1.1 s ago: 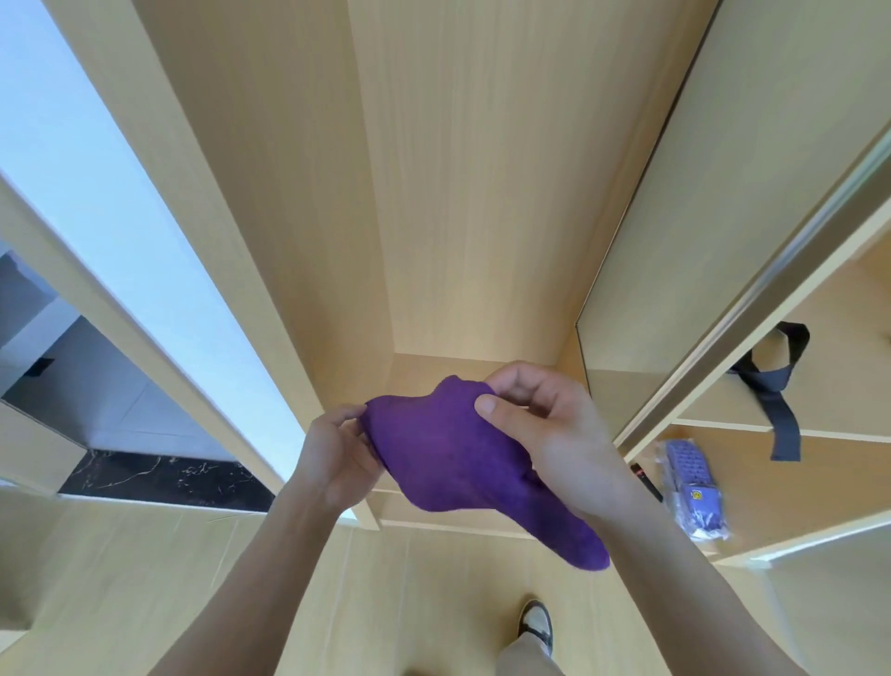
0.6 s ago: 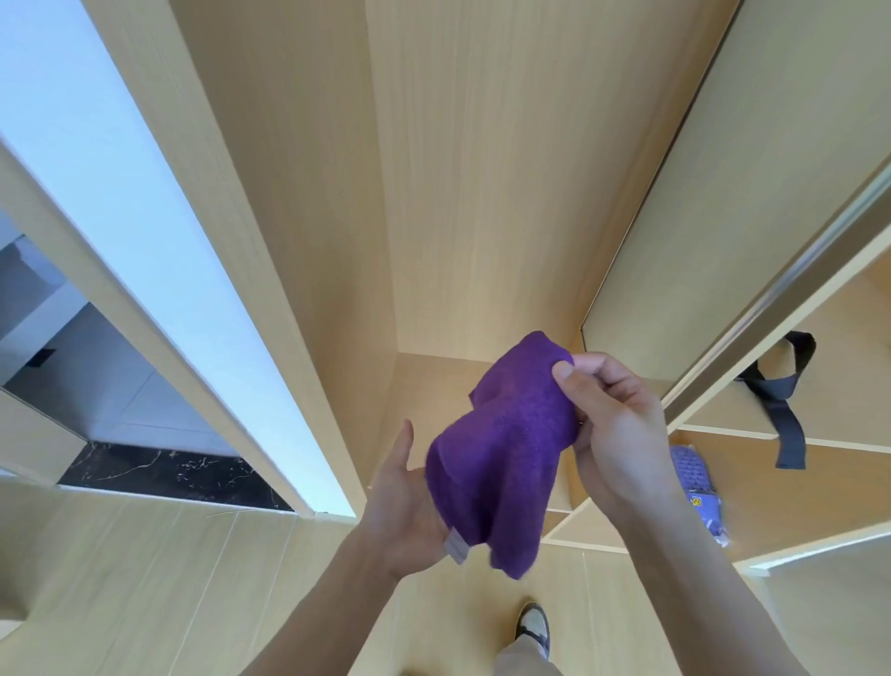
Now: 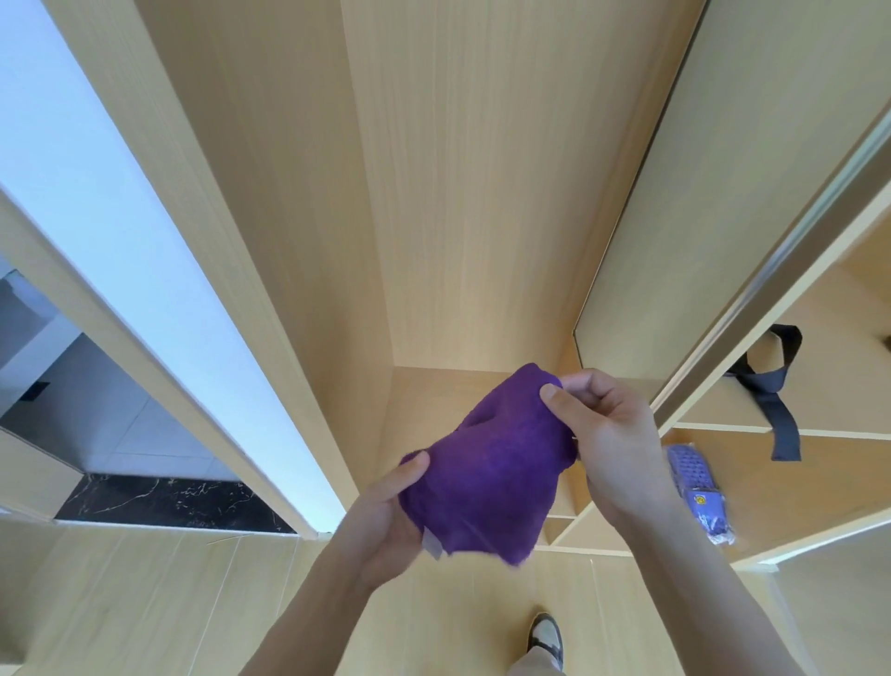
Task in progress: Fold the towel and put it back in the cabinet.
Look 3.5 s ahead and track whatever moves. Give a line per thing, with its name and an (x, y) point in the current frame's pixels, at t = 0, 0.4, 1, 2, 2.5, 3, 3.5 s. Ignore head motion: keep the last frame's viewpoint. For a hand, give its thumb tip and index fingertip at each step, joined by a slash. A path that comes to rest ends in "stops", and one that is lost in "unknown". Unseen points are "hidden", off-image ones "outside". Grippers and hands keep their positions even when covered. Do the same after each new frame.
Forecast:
purple towel: (490, 467) (448, 470) (482, 320) (486, 509) (489, 517) (484, 458) (480, 463)
left hand: (442, 456)/(467, 458) (420, 444)/(406, 427) (412, 291)/(400, 193) (448, 515)/(458, 466) (469, 524)/(461, 495) (459, 453)/(467, 438) (449, 480)/(448, 470)
right hand: (547, 389)/(542, 398) (518, 454)/(526, 425) (666, 250)/(652, 244) (517, 506)/(510, 479) (519, 510)/(511, 492) (509, 466)/(511, 450) (510, 487)/(513, 470)

